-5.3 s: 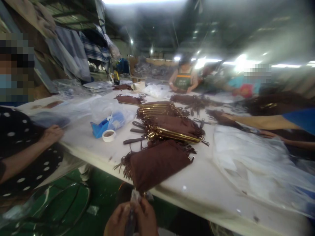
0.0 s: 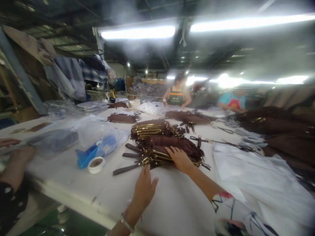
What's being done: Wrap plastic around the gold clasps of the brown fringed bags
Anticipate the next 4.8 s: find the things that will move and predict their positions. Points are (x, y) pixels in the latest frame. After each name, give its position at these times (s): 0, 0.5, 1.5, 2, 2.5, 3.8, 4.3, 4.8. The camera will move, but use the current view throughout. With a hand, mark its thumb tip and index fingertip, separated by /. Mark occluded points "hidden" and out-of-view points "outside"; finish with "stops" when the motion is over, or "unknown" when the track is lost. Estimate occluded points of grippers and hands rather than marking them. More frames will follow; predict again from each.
stack of brown fringed bags: (170, 151) (169, 157) (163, 189) (159, 177) (163, 183) (152, 184) (159, 182) (167, 183)
left hand: (154, 178)/(150, 166) (147, 168)/(147, 166) (145, 220)/(133, 191) unknown
right hand: (173, 164)/(166, 149) (172, 165)/(167, 154) (174, 208)/(159, 191) (166, 210)/(162, 185) (158, 172)/(161, 161) (163, 171)/(165, 166) (218, 213)/(210, 209) outside

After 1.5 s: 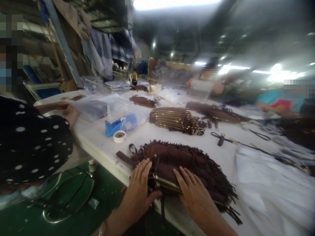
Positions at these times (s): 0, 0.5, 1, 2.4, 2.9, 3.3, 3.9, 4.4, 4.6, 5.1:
stack of brown fringed bags: (180, 170) (176, 159) (178, 166) (166, 164) (175, 164) (182, 167) stops
right hand: (186, 189)/(175, 171) (180, 188)/(179, 167) (175, 155)/(179, 147) (180, 156)/(183, 152) (238, 208)/(228, 202) outside outside outside outside outside/(293, 235)

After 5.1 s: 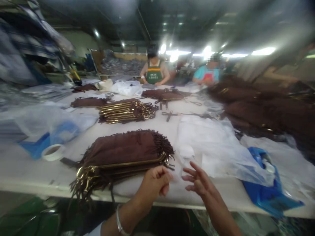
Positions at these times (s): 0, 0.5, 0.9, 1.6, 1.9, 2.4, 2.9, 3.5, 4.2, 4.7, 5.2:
stack of brown fringed bags: (125, 154) (125, 154) (125, 154) (125, 154) (126, 154) (117, 154) (120, 154) (123, 153) (119, 154) (121, 152) (124, 150)
small clear plastic sleeve: (176, 176) (121, 204) (101, 212) (82, 219) (81, 207) (86, 203) (79, 210) (88, 193) (88, 187) (91, 180) (92, 172)
left hand: (173, 173)/(171, 181) (117, 205)/(117, 210) (94, 217)/(96, 224) (81, 216)/(79, 226) (80, 209)/(76, 215) (82, 209)/(77, 214) (82, 206)/(79, 211) (83, 185)/(95, 187) (78, 184)/(95, 179) (88, 172)/(94, 174) (90, 171)/(94, 175)
right hand: (197, 176)/(194, 164) (132, 194)/(130, 190) (100, 209)/(110, 192) (101, 197)/(107, 189) (95, 181)/(103, 174) (80, 180)/(88, 188) (82, 182)/(91, 189) (92, 187)/(100, 186) (90, 180)/(98, 186) (91, 173)/(100, 174) (88, 172)/(95, 172)

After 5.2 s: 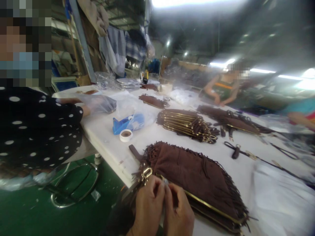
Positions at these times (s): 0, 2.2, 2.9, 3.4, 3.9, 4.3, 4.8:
small clear plastic sleeve: (165, 186) hidden hidden (160, 199) (157, 196) (157, 202) (158, 206)

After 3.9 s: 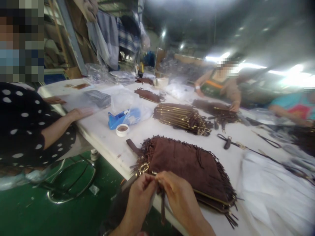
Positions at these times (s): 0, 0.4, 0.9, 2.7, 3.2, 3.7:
small clear plastic sleeve: (156, 185) (156, 190) (156, 194) (160, 206) (164, 204) (163, 203)
left hand: (158, 180)/(157, 182) (159, 183)/(158, 183) (157, 178)/(158, 183) (160, 191)/(162, 193) (160, 192)/(160, 195) (160, 191)/(156, 196)
right hand: (163, 181)/(156, 183) (164, 178)/(159, 173) (164, 180)/(160, 177) (163, 197)/(161, 190) (166, 205)/(165, 198) (166, 204)/(163, 198)

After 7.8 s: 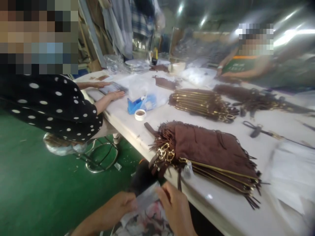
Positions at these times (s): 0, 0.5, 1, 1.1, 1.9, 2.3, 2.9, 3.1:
stack of brown fringed bags: (212, 156) (203, 152) (202, 150) (202, 150) (194, 147) (194, 147) (195, 148) (194, 144)
long clear plastic sleeve: (144, 201) (140, 188) (127, 188) (129, 187) (130, 190) (131, 188) (134, 195) (140, 191)
left hand: (141, 205)/(137, 211) (142, 185)/(139, 189) (132, 183)/(129, 187) (134, 183)/(132, 186) (134, 188)/(131, 190) (135, 188)/(133, 188) (142, 188)/(145, 187) (148, 182)/(148, 187)
right hand: (158, 188)/(163, 199) (159, 173)/(164, 171) (158, 174)/(164, 172) (157, 175)/(162, 173) (151, 173)/(152, 172) (151, 177)/(151, 176) stops

